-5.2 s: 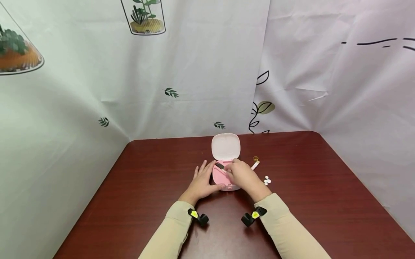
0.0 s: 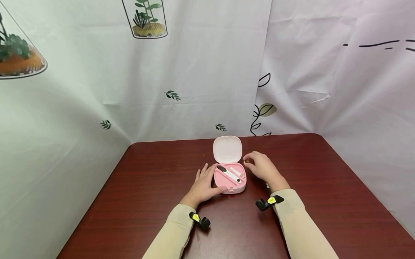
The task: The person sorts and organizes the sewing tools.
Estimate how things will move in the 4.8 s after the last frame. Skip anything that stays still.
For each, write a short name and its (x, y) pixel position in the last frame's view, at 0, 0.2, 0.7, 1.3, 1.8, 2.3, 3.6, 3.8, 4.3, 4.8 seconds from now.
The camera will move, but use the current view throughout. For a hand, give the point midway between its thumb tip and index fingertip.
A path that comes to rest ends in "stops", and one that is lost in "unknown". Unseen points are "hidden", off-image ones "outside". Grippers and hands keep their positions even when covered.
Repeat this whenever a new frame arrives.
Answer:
gold ring thimble: (246, 160) (243, 163) (240, 167) (241, 168) (241, 168) stops
right hand: (243, 163) (239, 166) (236, 171) (240, 170) (243, 171) (240, 170) (251, 162) (261, 171) (268, 185) (269, 185)

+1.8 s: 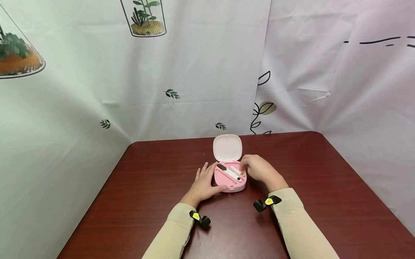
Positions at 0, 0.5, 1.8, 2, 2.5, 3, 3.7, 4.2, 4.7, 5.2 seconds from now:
pair of small white buttons: hidden hidden (270, 182) (270, 182) (270, 182) (269, 181) (246, 180) (230, 179) stops
right hand: (243, 170) (240, 169) (251, 161) (261, 169) (268, 184) (269, 184) (239, 176) (229, 181) (230, 181) (232, 186)

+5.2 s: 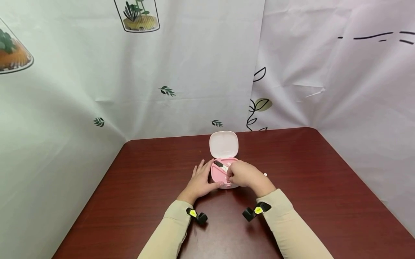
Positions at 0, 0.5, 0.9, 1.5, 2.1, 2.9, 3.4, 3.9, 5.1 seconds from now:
right hand: (228, 183) (229, 183) (229, 183) (230, 180) (227, 180) (227, 180) (243, 164) (265, 176) (258, 168)

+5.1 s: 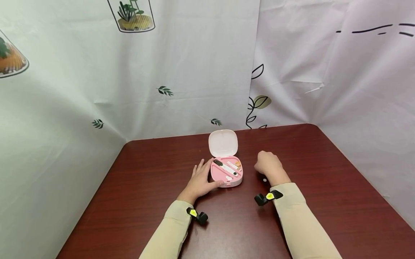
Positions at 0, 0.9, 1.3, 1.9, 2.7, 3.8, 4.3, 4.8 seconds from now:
right hand: (258, 167) (222, 180) (224, 180) (225, 179) (227, 173) (264, 180) (255, 173) (223, 173)

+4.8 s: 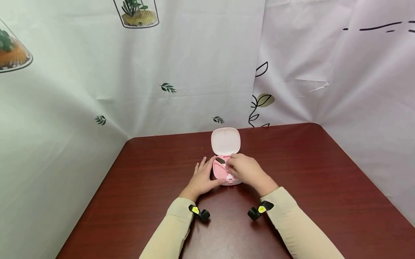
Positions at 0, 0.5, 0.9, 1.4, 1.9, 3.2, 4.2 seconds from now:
pink sewing case with hinged lid: (227, 155) (227, 155) (227, 155) (227, 155) (227, 155) (228, 158) (228, 164)
left hand: (218, 169) (218, 169) (218, 169) (218, 168) (218, 168) (210, 151) (220, 169)
right hand: (226, 171) (220, 178) (222, 177) (224, 178) (225, 160) (238, 136) (232, 147)

